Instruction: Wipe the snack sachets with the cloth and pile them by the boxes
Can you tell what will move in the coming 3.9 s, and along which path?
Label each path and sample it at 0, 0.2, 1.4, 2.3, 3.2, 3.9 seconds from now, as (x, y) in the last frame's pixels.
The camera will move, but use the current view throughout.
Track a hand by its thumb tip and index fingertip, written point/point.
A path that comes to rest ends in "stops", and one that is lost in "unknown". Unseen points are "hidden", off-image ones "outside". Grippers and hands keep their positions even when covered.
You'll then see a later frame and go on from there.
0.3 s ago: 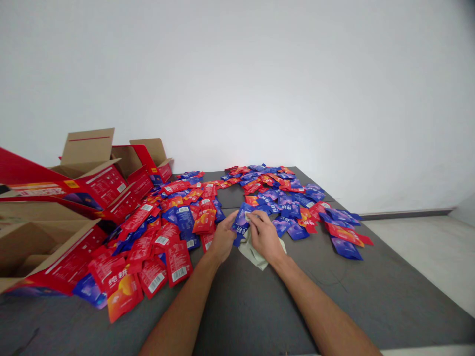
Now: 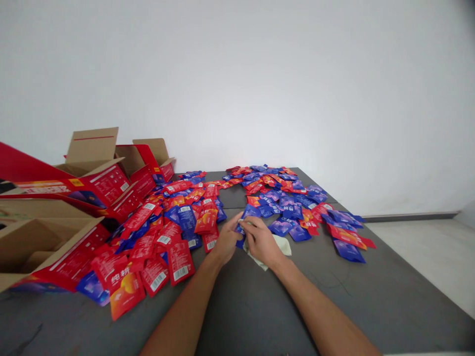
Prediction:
blue snack sachet: (246, 221) (247, 221) (203, 217) stops
blue snack sachet: hidden hidden (263, 212) (251, 220) (246, 220) (249, 216)
left hand: (244, 239)/(248, 211) (245, 235)/(246, 209) (232, 221)/(235, 214) (247, 220)/(242, 220) (245, 240)/(250, 211) (244, 238)/(247, 211)
right hand: (249, 229)/(238, 221) (246, 232)/(233, 226) (255, 228)/(248, 222) (264, 221)/(258, 212) (256, 224)/(248, 214) (244, 234)/(232, 227)

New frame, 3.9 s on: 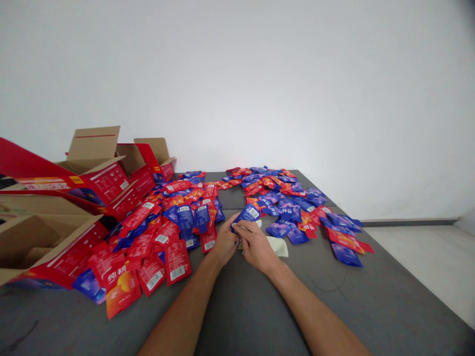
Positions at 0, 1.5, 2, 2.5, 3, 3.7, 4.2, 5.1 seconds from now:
pale green cloth: (270, 247) (255, 253) (254, 252) (256, 253) (257, 252) (262, 254) stops
blue snack sachet: (247, 218) (243, 222) (243, 226) (215, 210) (233, 222) (222, 222) stops
red snack sachet: (253, 204) (253, 204) (253, 204) (253, 204) (253, 204) (253, 204) (254, 205) (243, 217)
left hand: (242, 239)/(245, 212) (239, 225)/(243, 213) (245, 227)/(249, 215) (223, 217)/(217, 205) (235, 219)/(237, 210) (239, 226)/(245, 223) (254, 205)/(250, 194) (246, 235)/(245, 212)
right hand: (242, 236)/(230, 227) (253, 224)/(245, 215) (253, 224)/(247, 214) (245, 232)/(237, 226) (252, 230)/(245, 226) (258, 231)/(252, 229) (259, 230)/(252, 231) (249, 228)/(240, 221)

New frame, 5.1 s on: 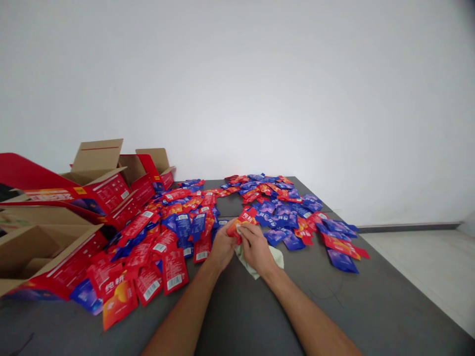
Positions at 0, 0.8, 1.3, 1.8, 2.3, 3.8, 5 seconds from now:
pale green cloth: (257, 260) (256, 259) (254, 258) (247, 259) (250, 261) (256, 262) (256, 263)
red snack sachet: (239, 224) (239, 230) (239, 229) (235, 228) (238, 232) (190, 235) (190, 235)
blue snack sachet: hidden hidden hidden hidden hidden (252, 216) (236, 237)
left hand: (242, 242)/(241, 219) (240, 243)/(242, 222) (237, 232)/(236, 220) (232, 226)/(233, 221) (233, 226)/(238, 219) (239, 226)/(243, 221) (237, 233)/(237, 229)
right hand: (245, 235)/(236, 228) (251, 231)/(243, 221) (252, 230)/(245, 219) (244, 234)/(238, 223) (244, 235)/(234, 226) (252, 237)/(245, 237) (243, 236)/(236, 229)

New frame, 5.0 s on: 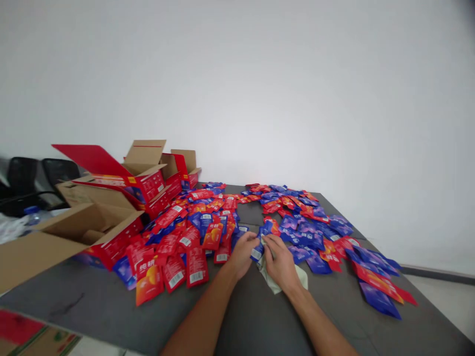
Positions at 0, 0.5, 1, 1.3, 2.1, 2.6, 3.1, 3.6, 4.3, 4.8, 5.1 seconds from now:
pale green cloth: (279, 277) (278, 277) (275, 276) (283, 275) (269, 271) (275, 276) (275, 277) (280, 277) (276, 277) (277, 278) (280, 278)
blue snack sachet: (259, 245) (262, 246) (264, 241) (262, 235) (259, 237) (257, 233) (262, 243) (262, 235) (232, 222) (243, 286) (243, 286)
left hand: (260, 242)/(260, 238) (266, 251)/(270, 240) (264, 259)/(272, 235) (262, 256)/(266, 231) (259, 240)/(255, 229) (250, 229)/(257, 230) (258, 237)/(263, 233) (257, 239)/(261, 231) (232, 233)/(230, 222) (252, 242)/(257, 235) (270, 233)/(272, 232)
right hand: (267, 246)/(260, 237) (268, 245)/(262, 235) (270, 244)/(262, 234) (264, 250)/(252, 242) (271, 243)/(267, 233) (258, 254)/(249, 247) (268, 246)/(259, 237) (262, 254)/(251, 250) (267, 256)/(260, 255) (270, 250)/(263, 247) (277, 247)/(271, 244)

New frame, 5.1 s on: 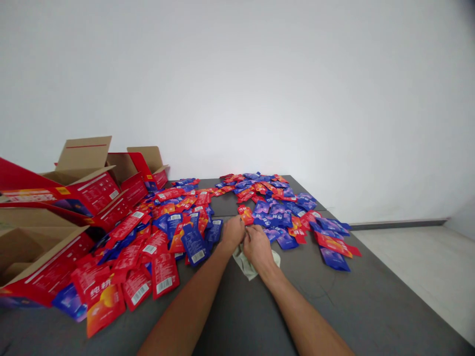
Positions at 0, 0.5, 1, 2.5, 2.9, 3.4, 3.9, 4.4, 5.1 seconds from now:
pale green cloth: (252, 263) (254, 262) (251, 261) (245, 257) (251, 260) (243, 259) (245, 261) (251, 264) (254, 285)
red snack sachet: (246, 215) (246, 214) (235, 221) (233, 233) (228, 225) (231, 227) (231, 231) (230, 228) (180, 247)
left hand: (242, 221)/(245, 220) (246, 222)/(242, 213) (234, 235)/(235, 220) (231, 247)/(235, 221) (227, 237)/(227, 216) (230, 231)/(230, 221) (227, 228)/(232, 220) (230, 233)/(233, 220) (204, 250)/(203, 236)
right hand: (248, 234)/(242, 233) (252, 234)/(246, 231) (239, 235)/(231, 227) (249, 226)/(243, 216) (232, 239)/(224, 232) (236, 235)/(231, 227) (237, 234)/(229, 226) (231, 241)/(222, 236) (239, 253)/(233, 254)

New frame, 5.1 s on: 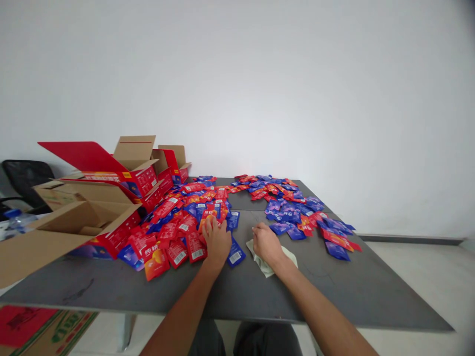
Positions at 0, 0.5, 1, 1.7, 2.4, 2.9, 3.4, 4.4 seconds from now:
pale green cloth: (269, 260) (291, 267) (293, 265) (268, 243) (265, 243) (271, 240) (265, 239) (266, 243)
red snack sachet: (209, 227) (213, 241) stops
blue snack sachet: (280, 228) (280, 228) (282, 229) (251, 211) (253, 222) (249, 214) (248, 216) (250, 223)
left hand: (229, 231)/(227, 220) (247, 238)/(249, 235) (282, 233)/(286, 227) (251, 222)/(251, 211) (248, 230)/(253, 214) (247, 225)/(246, 210) (248, 222)/(245, 211) (251, 218)/(254, 215)
right hand: (257, 236)/(252, 237) (282, 242)/(277, 242) (287, 231)/(282, 230) (250, 224)/(242, 219) (259, 219)/(252, 212) (252, 225)/(243, 220) (256, 222)/(252, 214) (257, 221)/(251, 215)

